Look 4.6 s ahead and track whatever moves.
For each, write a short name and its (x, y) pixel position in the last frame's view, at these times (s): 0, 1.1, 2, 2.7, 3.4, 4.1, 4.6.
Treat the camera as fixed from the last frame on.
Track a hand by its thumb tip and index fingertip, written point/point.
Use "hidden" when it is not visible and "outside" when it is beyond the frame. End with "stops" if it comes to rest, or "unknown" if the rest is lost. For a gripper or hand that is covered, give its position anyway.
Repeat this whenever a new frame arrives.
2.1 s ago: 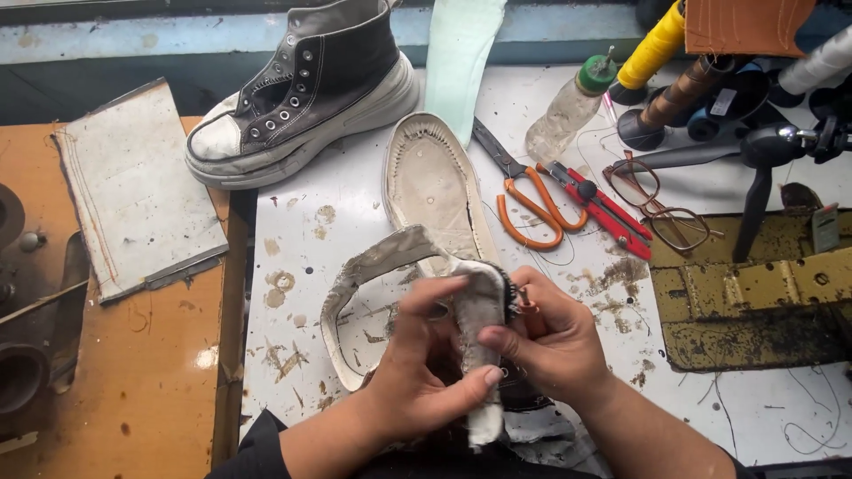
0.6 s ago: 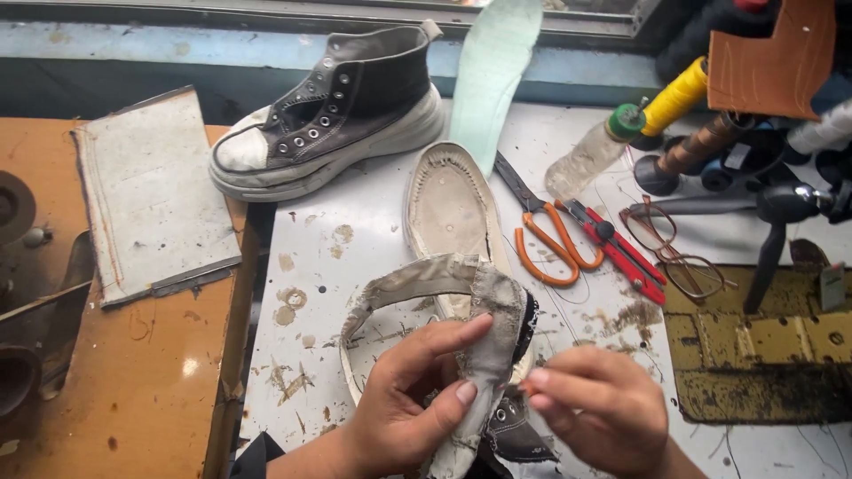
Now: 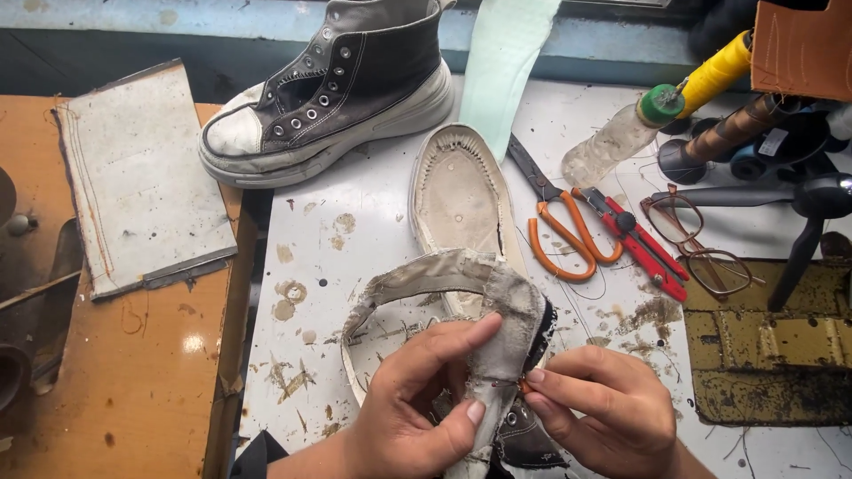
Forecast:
detached canvas sneaker upper: (477, 357) (491, 365) (494, 328) (564, 348) (545, 350) (527, 391) (510, 389)
awl with orange-brown handle: (524, 386) (564, 347) (606, 341) outside outside hidden outside
left hand: (479, 407)/(490, 323) (507, 414)/(507, 315) (506, 418)/(499, 416) outside outside outside unknown
right hand: (529, 397)/(534, 377) (529, 391)/(547, 348) (532, 381)/(555, 329) (740, 425)/(775, 452) (705, 345)/(770, 404) unknown

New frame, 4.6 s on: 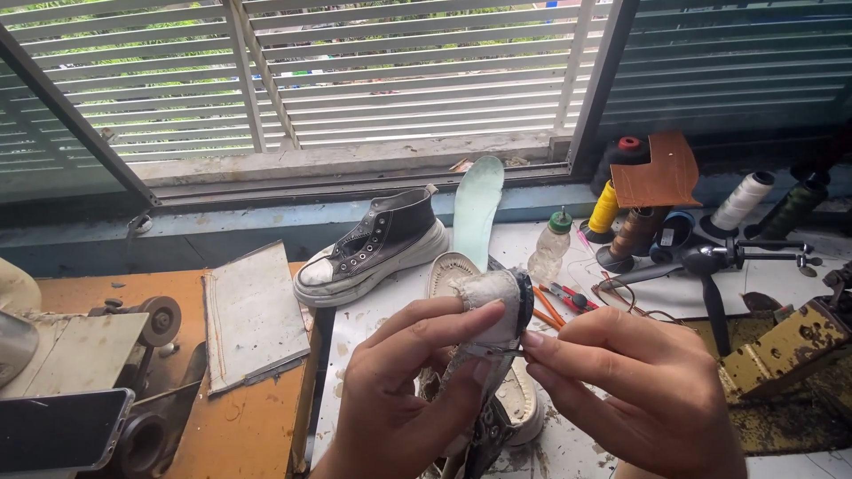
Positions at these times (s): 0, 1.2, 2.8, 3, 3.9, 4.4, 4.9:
detached canvas sneaker upper: (479, 366) (533, 380) (507, 366) stops
awl with orange-brown handle: (524, 353) (623, 307) outside (587, 475) stops
left hand: (487, 360)/(495, 310) (525, 376)/(482, 352) outside/(376, 458) outside/(380, 460) unknown
right hand: (531, 365)/(530, 340) (544, 343)/(578, 312) (584, 453)/(589, 447) (577, 457)/(587, 425) unknown

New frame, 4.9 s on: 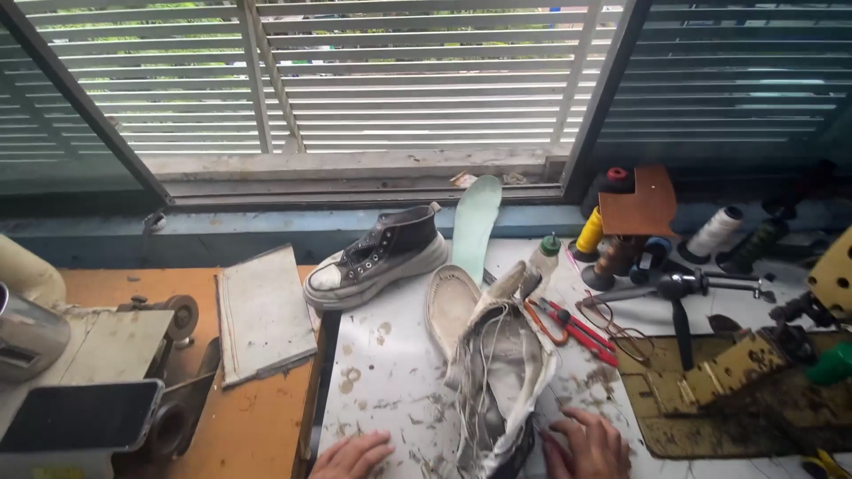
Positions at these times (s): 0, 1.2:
left hand: outside/(397, 445) outside/(378, 453)
right hand: (545, 440)/(552, 425) (599, 432)/(595, 420)

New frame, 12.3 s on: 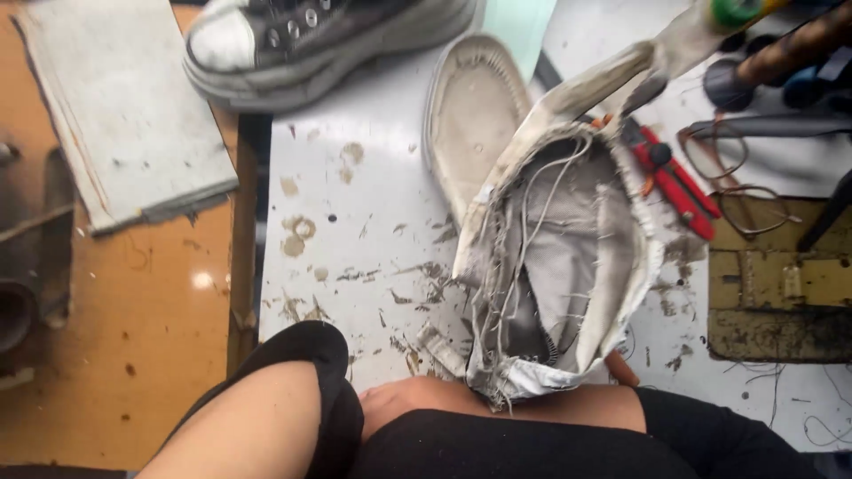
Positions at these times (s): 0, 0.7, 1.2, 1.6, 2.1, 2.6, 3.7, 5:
detached canvas sneaker upper: (556, 259) (556, 259) (526, 243) (528, 230) (526, 237) (536, 233) (539, 257) (553, 289)
awl with orange-brown handle: (620, 369) (620, 369) (620, 369) (620, 369) (594, 337) (559, 294) (627, 287) (610, 359)

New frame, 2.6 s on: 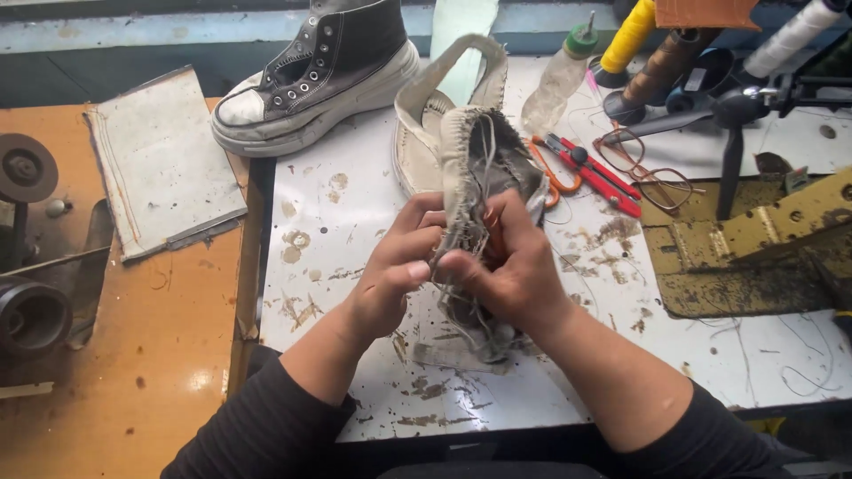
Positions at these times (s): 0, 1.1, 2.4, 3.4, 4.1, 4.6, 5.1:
detached canvas sneaker upper: (479, 206) (489, 233) (496, 242) (494, 251) (499, 259) (484, 274) (496, 277)
awl with orange-brown handle: (495, 237) (543, 219) (527, 256) (512, 259) hidden hidden (625, 310)
left hand: (435, 269)/(460, 261) (445, 249)/(450, 243) (434, 241)/(436, 235) (438, 255)/(449, 254) (472, 289)/(477, 293) (417, 242)/(431, 249) (430, 233)/(438, 240)
right hand: (457, 257)/(482, 234) (521, 216)/(525, 211) (518, 262)/(533, 237) (483, 264)/(475, 249) (521, 260)/(527, 242) (557, 253)/(581, 244) (608, 303)/(627, 279)

